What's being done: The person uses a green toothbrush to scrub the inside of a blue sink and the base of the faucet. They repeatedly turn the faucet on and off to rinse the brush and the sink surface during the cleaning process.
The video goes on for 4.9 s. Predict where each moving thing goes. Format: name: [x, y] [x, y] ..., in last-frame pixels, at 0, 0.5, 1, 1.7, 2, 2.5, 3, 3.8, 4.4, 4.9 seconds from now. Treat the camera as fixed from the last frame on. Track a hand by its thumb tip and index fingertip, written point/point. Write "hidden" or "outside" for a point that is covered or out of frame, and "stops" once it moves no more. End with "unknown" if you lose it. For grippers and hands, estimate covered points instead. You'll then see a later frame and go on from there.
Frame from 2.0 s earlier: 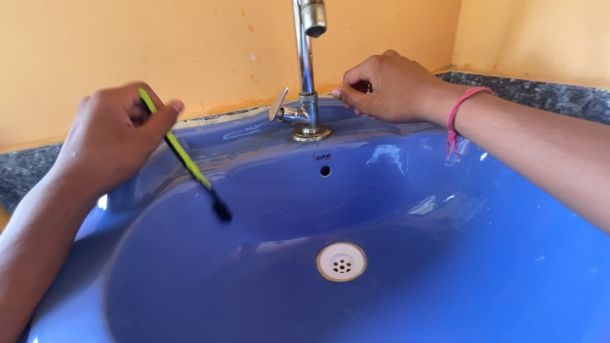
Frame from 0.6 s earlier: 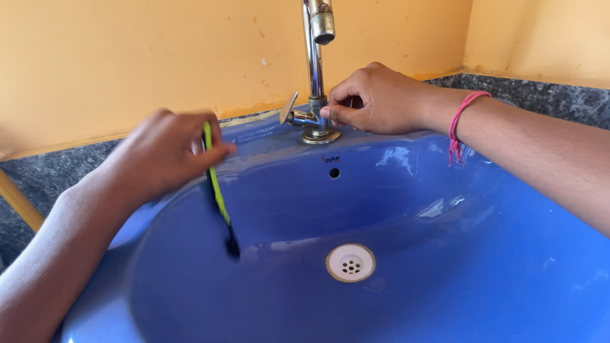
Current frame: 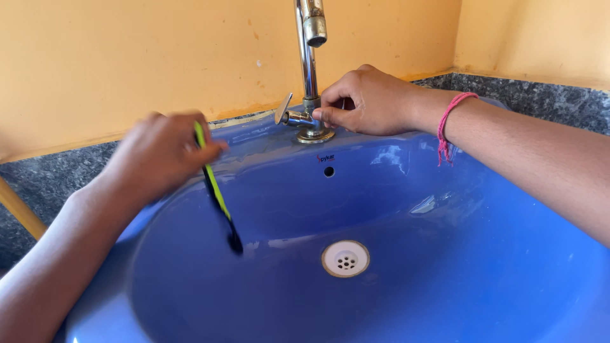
green and black toothbrush: [214, 188] [225, 208] [192, 192] [163, 166] [173, 173] [220, 236] [213, 228] [236, 178] [192, 141] [203, 134]
left hand: [227, 152]/[203, 149] [238, 161]/[213, 155] [196, 131]/[183, 121] [159, 101]/[154, 83] [176, 117]/[179, 107] [244, 181]/[242, 176] [223, 167]/[228, 152] [234, 120]/[216, 126] [167, 84]/[154, 106] [204, 107]/[178, 116]

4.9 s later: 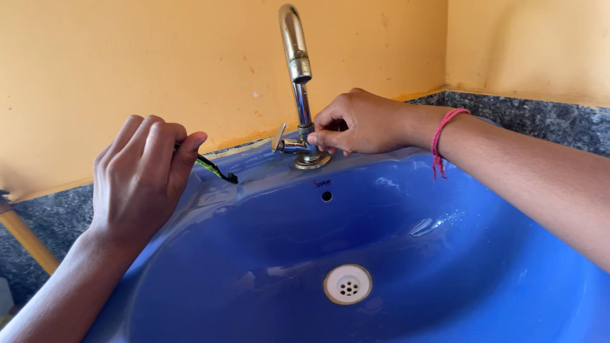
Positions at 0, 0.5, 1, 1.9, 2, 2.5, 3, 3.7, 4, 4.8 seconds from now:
green and black toothbrush: [205, 164] [248, 160] [291, 156] [316, 165] [314, 172] [332, 165] [349, 171] [351, 144] [359, 162] [348, 174]
chrome faucet handle: [278, 138] [278, 138] [278, 138] [278, 138] [278, 138] [278, 138] [282, 134] [287, 129] [287, 131] [285, 136]
left hand: [205, 138]/[182, 148] [295, 147]/[278, 136] outside [234, 59]/[192, 41] [233, 57]/[191, 38] [223, 56]/[178, 37] [304, 143]/[297, 117] [290, 109]/[290, 125] [283, 106]/[278, 121] [290, 132]/[282, 135]
right hand: [309, 144]/[328, 153] [280, 175]/[281, 158] [274, 165]/[287, 169] [306, 180]/[318, 180] [306, 185]/[317, 184] [326, 165]/[331, 170] [337, 155]/[331, 137] [348, 117]/[346, 109] [359, 125]/[356, 121] [347, 153]/[345, 146]

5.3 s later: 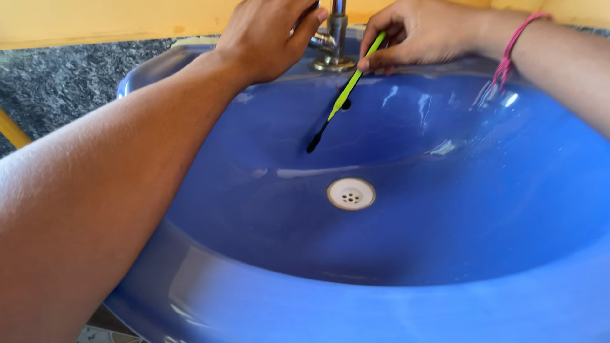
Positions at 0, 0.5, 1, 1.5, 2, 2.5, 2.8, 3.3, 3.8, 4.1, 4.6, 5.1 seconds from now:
green and black toothbrush: [346, 93] [353, 100] [344, 113] [346, 114] [348, 102] [339, 83] [331, 81] [329, 74] [315, 58] [253, 78] [266, 66] [245, 11]
chrome faucet handle: [307, 19] [307, 17] [307, 16] [301, 12] [308, 13] [309, 13] hidden hidden hidden [317, 11] stops
left hand: [320, 14]/[309, 16] [313, 18]/[298, 29] [325, 14]/[300, 27] [324, 7]/[302, 26] [324, 13]/[304, 29] [329, 16]/[307, 22] [366, 38]/[364, 9] [349, 42]/outside [336, 18]/outside [273, 22]/[262, 2] [279, 34]/[266, 9] outside
right hand: [364, 69]/[364, 65] [360, 82]/[358, 76] [353, 93]/[355, 85] [350, 93]/[351, 82] [356, 75]/[357, 60] [358, 63]/[361, 45] [359, 44]/[350, 28] [370, 12]/[358, 15] [393, 33]/[397, 54] [401, 26]/[404, 47] [400, 31]/[404, 53] [398, 39]/[403, 56]

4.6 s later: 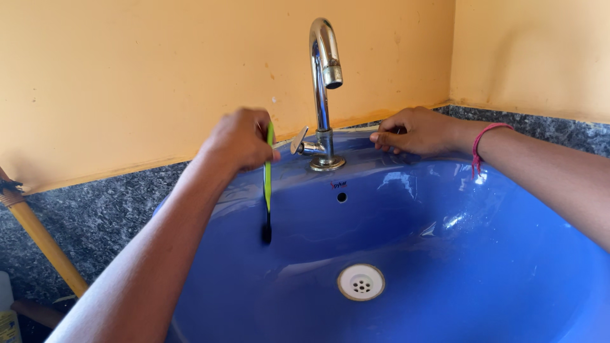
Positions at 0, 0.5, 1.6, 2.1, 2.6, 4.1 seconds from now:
green and black toothbrush: [268, 181] [248, 146] [213, 164] [203, 165] [213, 167] [265, 163]
left hand: [275, 157]/[264, 141] [254, 130]/[240, 115] [196, 152]/[182, 154] [191, 154]/[177, 161] [209, 158]/[196, 170] [253, 164]/[222, 164]
right hand: [372, 139]/[382, 150] [372, 144]/[383, 152] [371, 149]/[377, 153] [370, 152]/[375, 156] [371, 154]/[377, 157] [370, 149]/[374, 146]

